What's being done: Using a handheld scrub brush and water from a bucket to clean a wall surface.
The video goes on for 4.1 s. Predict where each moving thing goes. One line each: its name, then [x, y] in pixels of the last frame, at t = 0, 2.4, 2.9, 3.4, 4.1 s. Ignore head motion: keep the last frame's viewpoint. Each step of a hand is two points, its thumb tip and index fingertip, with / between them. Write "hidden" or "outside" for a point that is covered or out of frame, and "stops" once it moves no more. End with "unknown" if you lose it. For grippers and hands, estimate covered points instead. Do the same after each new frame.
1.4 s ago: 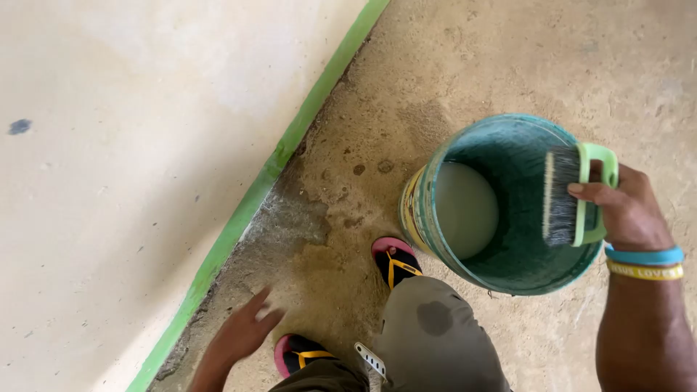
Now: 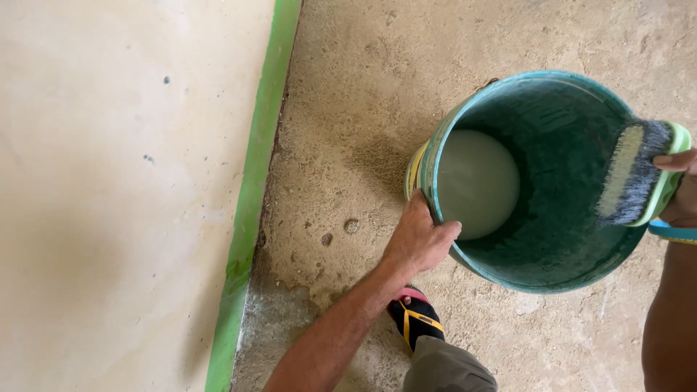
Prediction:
light green scrub brush: [645, 174] [532, 234] [517, 236] [504, 237] [490, 203]
teal plastic bucket: [528, 182] [526, 200] stops
left hand: [455, 226]/[436, 191] outside unknown
right hand: [655, 164]/[629, 153] [535, 244]/[543, 212] [522, 254]/[513, 216] [507, 241]/[501, 208] [488, 214]/[484, 183]

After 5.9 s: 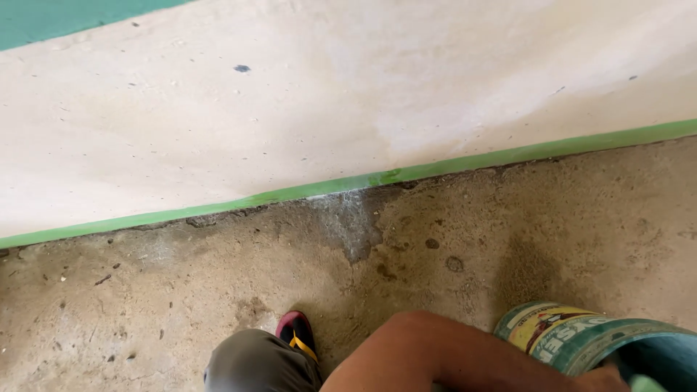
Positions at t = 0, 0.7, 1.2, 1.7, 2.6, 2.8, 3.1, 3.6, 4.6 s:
light green scrub brush: hidden hidden [533, 184] [341, 28] [338, 26] [358, 17] [332, 28] [354, 43] [401, 50]

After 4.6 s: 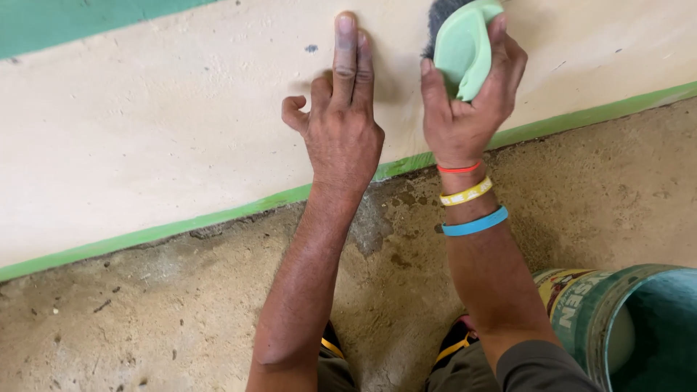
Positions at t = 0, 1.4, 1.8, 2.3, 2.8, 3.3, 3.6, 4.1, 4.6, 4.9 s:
light green scrub brush: [462, 46] [414, 67] [440, 62] [423, 61] [415, 45] [407, 36] [426, 26] [412, 33] [413, 41] [454, 42]
left hand: [342, 95]/[357, 38] [342, 103]/[356, 44] [341, 105]/[356, 45] [343, 107]/[354, 45] [348, 105]/[358, 46] [347, 108]/[359, 47] [350, 103]/[360, 46] [355, 104]/[366, 52] [359, 108]/[374, 60] [356, 112]/[374, 56]
right hand: [410, 74]/[461, 30] [406, 85]/[453, 44] [413, 84]/[463, 41] [414, 75]/[465, 27] [409, 64]/[468, 11] [406, 56]/[460, 0] [409, 51]/outside [408, 55]/outside [403, 63]/[457, 10] [415, 72]/[470, 27]

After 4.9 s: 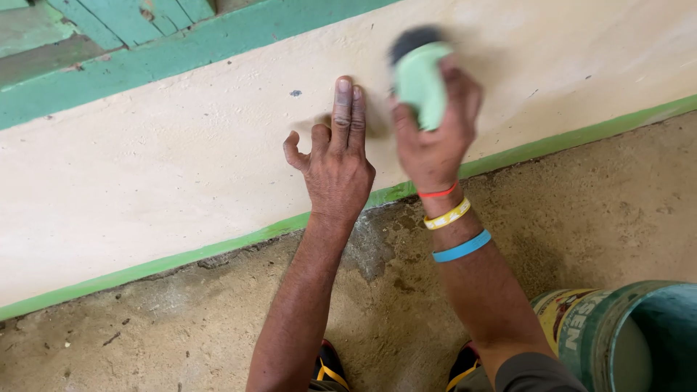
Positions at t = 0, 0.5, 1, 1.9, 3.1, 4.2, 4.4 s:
light green scrub brush: [420, 76] [412, 93] [385, 111] [435, 86] [411, 103] [384, 115] [425, 99]
left hand: [340, 139]/[352, 90] [337, 152]/[352, 114] [335, 151]/[351, 114] [335, 150]/[349, 115] [342, 154]/[350, 120] stops
right hand: [389, 103]/[431, 64] [395, 113]/[437, 75] [385, 121]/[417, 83] [397, 117]/[429, 83] [390, 122]/[428, 86] [379, 128]/[407, 96] [381, 125]/[425, 90]

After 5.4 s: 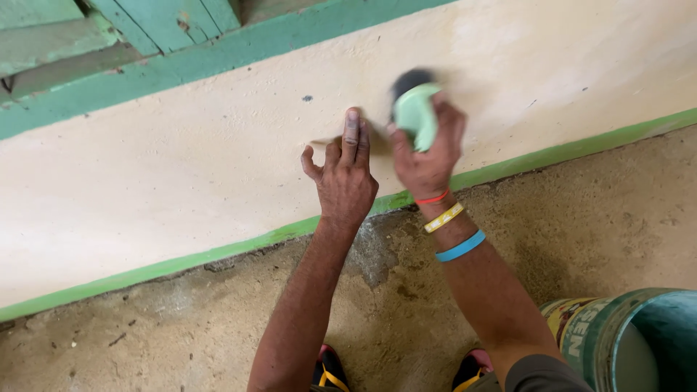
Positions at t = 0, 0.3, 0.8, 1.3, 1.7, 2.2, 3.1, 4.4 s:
light green scrub brush: [416, 109] [417, 108] [411, 113] [402, 118] [399, 123] [385, 127] [375, 108] [380, 95]
left hand: [350, 157]/[360, 120] [351, 158]/[361, 122] [352, 158]/[361, 121] [356, 171]/[366, 141] [357, 170]/[366, 141] [356, 171]/[365, 142] [359, 176]/[366, 143] [354, 177]/[365, 147]
right hand: [392, 125]/[437, 91] [389, 127]/[430, 93] [395, 125]/[441, 93] [391, 130]/[425, 96] [390, 133]/[425, 104] [385, 135]/[413, 102] [371, 125]/[396, 88] [370, 111]/[409, 70]

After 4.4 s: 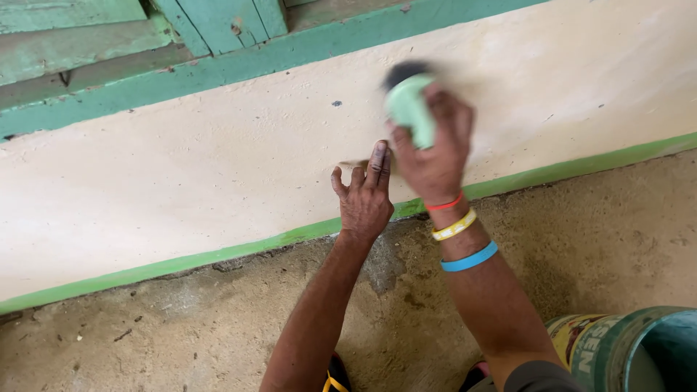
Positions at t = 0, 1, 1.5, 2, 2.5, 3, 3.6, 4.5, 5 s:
light green scrub brush: [411, 102] [444, 83] [450, 117] [414, 148] [422, 148] [457, 132] [462, 141] [435, 154] [422, 160]
left hand: [373, 183]/[385, 153] [374, 182]/[387, 150] [375, 182]/[388, 150] [378, 180]/[388, 151] [379, 183]/[387, 153] [376, 186]/[389, 154] [376, 186]/[389, 153] [370, 194]/[381, 167] [373, 192]/[379, 168]
right hand: [399, 118]/[441, 80] [407, 108]/[454, 70] [420, 140]/[447, 108] [413, 155]/[435, 129] [406, 155]/[444, 133] [434, 142]/[477, 119] [434, 150]/[469, 134] [419, 163]/[448, 144] [414, 166]/[440, 154]

